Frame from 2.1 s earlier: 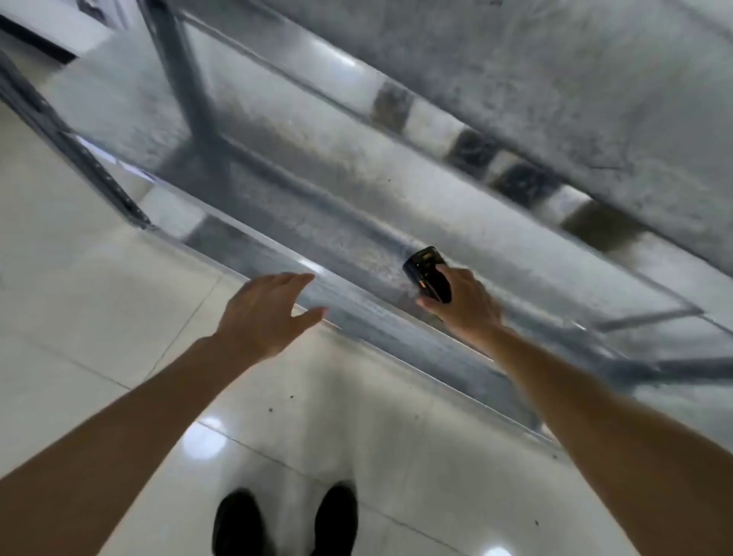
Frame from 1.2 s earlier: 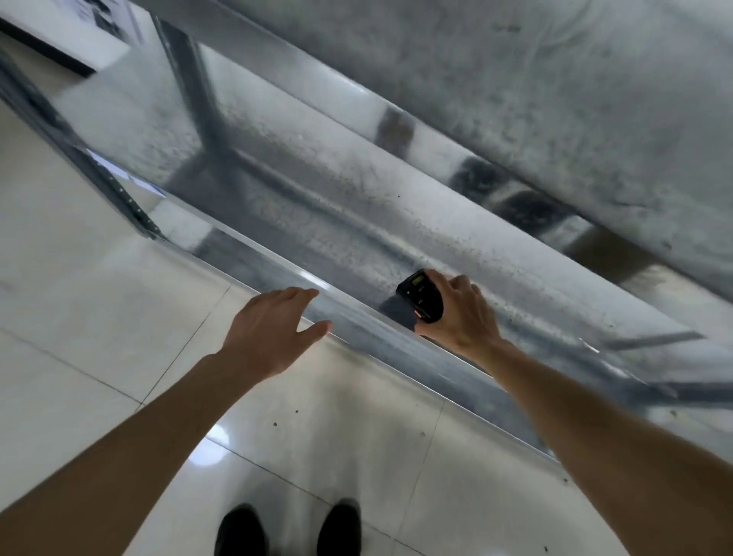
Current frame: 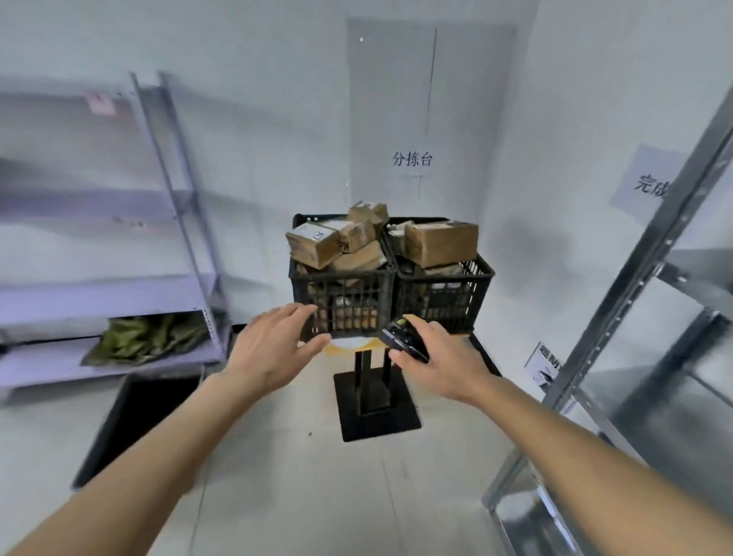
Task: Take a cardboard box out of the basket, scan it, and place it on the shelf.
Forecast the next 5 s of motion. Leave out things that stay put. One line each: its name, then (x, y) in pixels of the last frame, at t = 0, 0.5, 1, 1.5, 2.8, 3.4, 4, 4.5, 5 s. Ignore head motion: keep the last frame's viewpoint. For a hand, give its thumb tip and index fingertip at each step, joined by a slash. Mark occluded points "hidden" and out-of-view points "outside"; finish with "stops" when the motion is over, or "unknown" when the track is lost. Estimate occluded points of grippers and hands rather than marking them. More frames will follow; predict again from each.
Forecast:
black handheld barcode scanner: (405, 340) (355, 225) (342, 209) (323, 231) (350, 208) (581, 236) outside outside outside
small cardboard box marked 1786: (313, 244) (313, 244) (313, 244) (309, 240) (341, 202) (554, 214) outside outside outside
left hand: (328, 332)/(315, 304) (272, 213)/(260, 197) (287, 200)/(278, 188) (291, 225)/(288, 221) (313, 196)/(314, 184) (496, 176)/(509, 160) outside outside outside
right hand: (391, 349)/(402, 316) (338, 232)/(355, 203) (329, 215)/(346, 195) (308, 233)/(327, 234) (328, 212)/(355, 199) (523, 236)/(596, 220) outside outside outside

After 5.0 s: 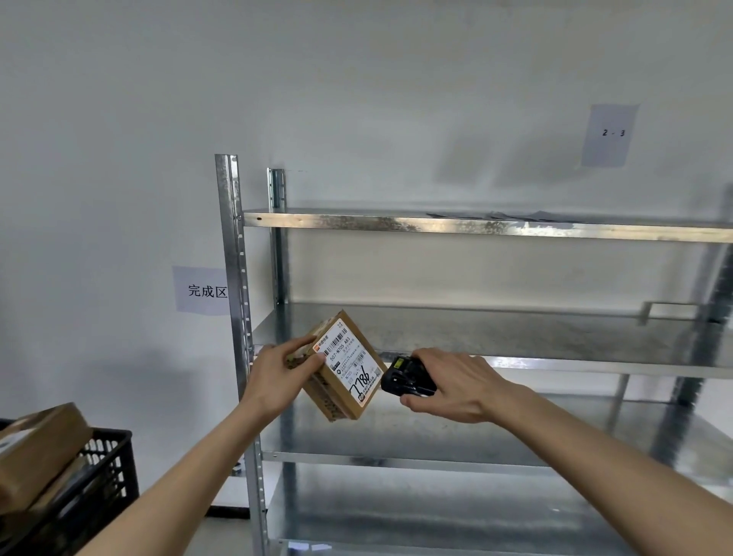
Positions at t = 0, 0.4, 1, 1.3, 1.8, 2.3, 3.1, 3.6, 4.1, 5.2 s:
black handheld barcode scanner: (410, 378) (405, 377) (403, 376) (398, 379) (392, 377) (384, 387) (336, 340) (339, 307) (324, 314) (311, 304)
small cardboard box marked 1786: (341, 366) (339, 365) (337, 365) (333, 367) (326, 366) (321, 369) (304, 355) (306, 318) (307, 320) (296, 311)
left hand: (321, 353)/(318, 335) (319, 351)/(316, 335) (316, 351)/(314, 335) (313, 352)/(312, 337) (308, 352)/(307, 336) (295, 352)/(296, 339) (283, 348)/(272, 328) (306, 318)/(287, 316) (301, 316)/(294, 318) (289, 302)/(284, 311)
right hand: (402, 395)/(415, 368) (402, 392)/(412, 367) (402, 396)/(406, 366) (398, 399)/(403, 371) (391, 396)/(396, 369) (368, 412)/(384, 394) (323, 357)/(332, 334) (329, 321)/(339, 303) (316, 327)/(324, 307) (303, 313)/(311, 301)

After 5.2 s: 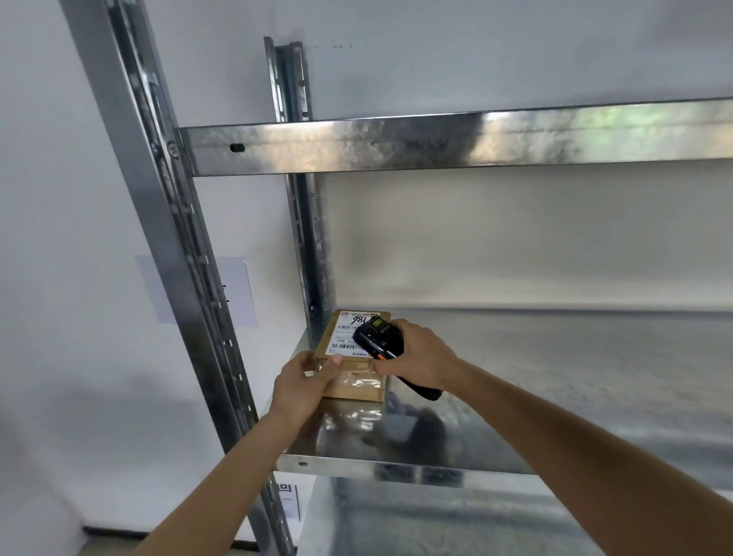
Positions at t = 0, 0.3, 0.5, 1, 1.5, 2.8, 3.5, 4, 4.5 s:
black handheld barcode scanner: (384, 343) (388, 346) (405, 357) (365, 476) hidden hidden hidden hidden hidden
left hand: (341, 352)/(328, 357) (334, 353)/(319, 351) (335, 365)/(315, 356) (254, 510)/(233, 448) unknown
right hand: (371, 369)/(382, 332) (376, 374)/(385, 329) (394, 389)/(400, 340) outside/(343, 426) unknown

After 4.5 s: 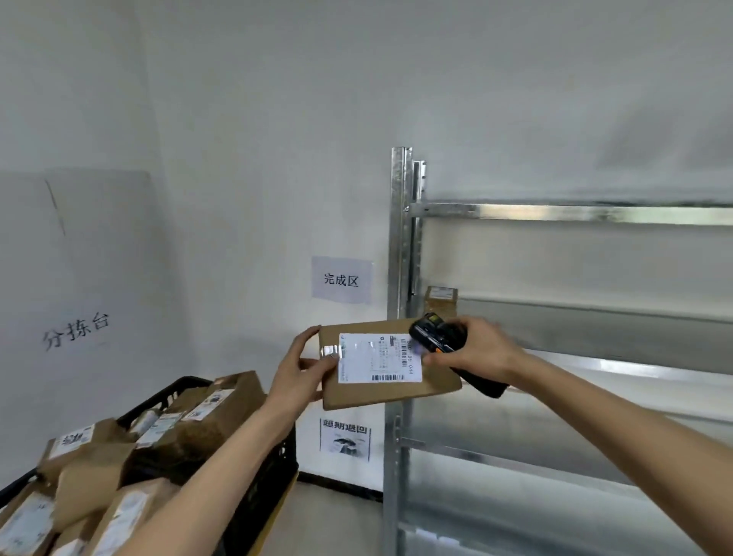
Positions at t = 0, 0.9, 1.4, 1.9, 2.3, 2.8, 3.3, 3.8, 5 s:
black handheld barcode scanner: (442, 338) (681, 346) (651, 366) (657, 373) (657, 370) (621, 351) (582, 332) (535, 322) (500, 311)
flat cardboard box with black brand lettering: (386, 361) (594, 366) (568, 332) (567, 326) (571, 325) (561, 315) (542, 318) (510, 320) (485, 309)
left hand: (337, 358)/(325, 327) (562, 368)/(547, 342) (545, 338)/(526, 310) (545, 332)/(519, 306) (548, 332)/(524, 308) (548, 327)/(523, 311) (526, 328)/(513, 324) (502, 329)/(484, 320) (478, 318)/(465, 313)
right hand: (424, 363)/(434, 337) (668, 371)/(663, 337) (641, 391)/(659, 359) (650, 393)/(672, 362) (646, 389)/(668, 359) (603, 373)/(615, 346) (565, 352)/(578, 328) (531, 335)/(533, 314) (497, 322)/(505, 309)

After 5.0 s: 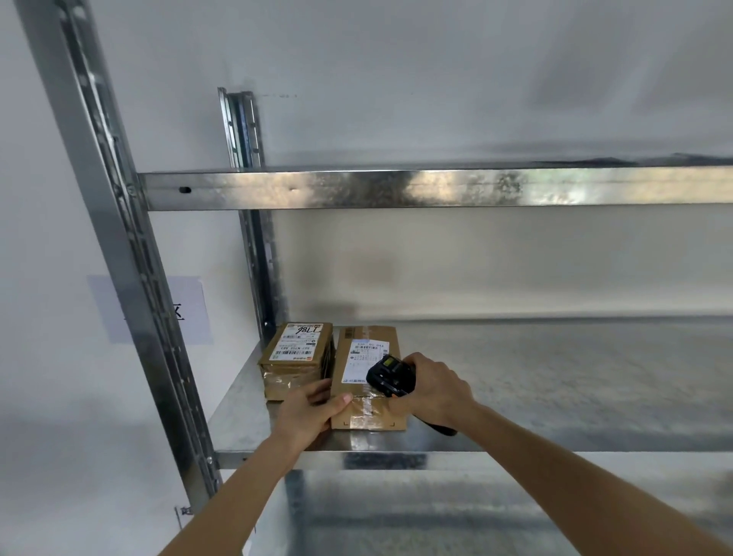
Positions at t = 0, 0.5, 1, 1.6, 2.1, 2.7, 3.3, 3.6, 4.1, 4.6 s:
black handheld barcode scanner: (394, 377) (398, 397) (81, 546) hidden hidden hidden hidden hidden hidden hidden
left hand: (352, 401)/(335, 383) (333, 423)/(315, 385) outside unknown
right hand: (388, 406)/(402, 367) (393, 437)/(401, 371) outside/(85, 511) unknown

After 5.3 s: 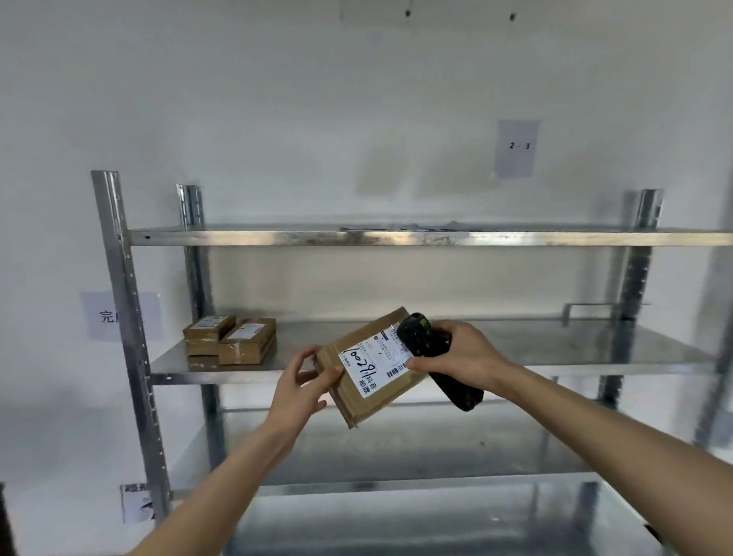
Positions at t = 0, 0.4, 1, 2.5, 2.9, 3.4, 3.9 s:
black handheld barcode scanner: (429, 344) (467, 350) (464, 367) (313, 335) (307, 333) stops
taped cardboard box marked 100291: (373, 366) (397, 354) (380, 335) (289, 336) stops
left hand: (342, 368)/(328, 351) (370, 354)/(355, 344) (353, 336)/(335, 327) (269, 343)/(263, 339) (275, 339)/(268, 340) (276, 338)/(272, 341) (277, 329)/(270, 340)
right hand: (407, 366)/(417, 344) (448, 372)/(462, 350) (457, 391)/(473, 358) (292, 351)/(304, 333) (299, 347)/(303, 334) (297, 343)/(302, 333) (295, 339)/(301, 328)

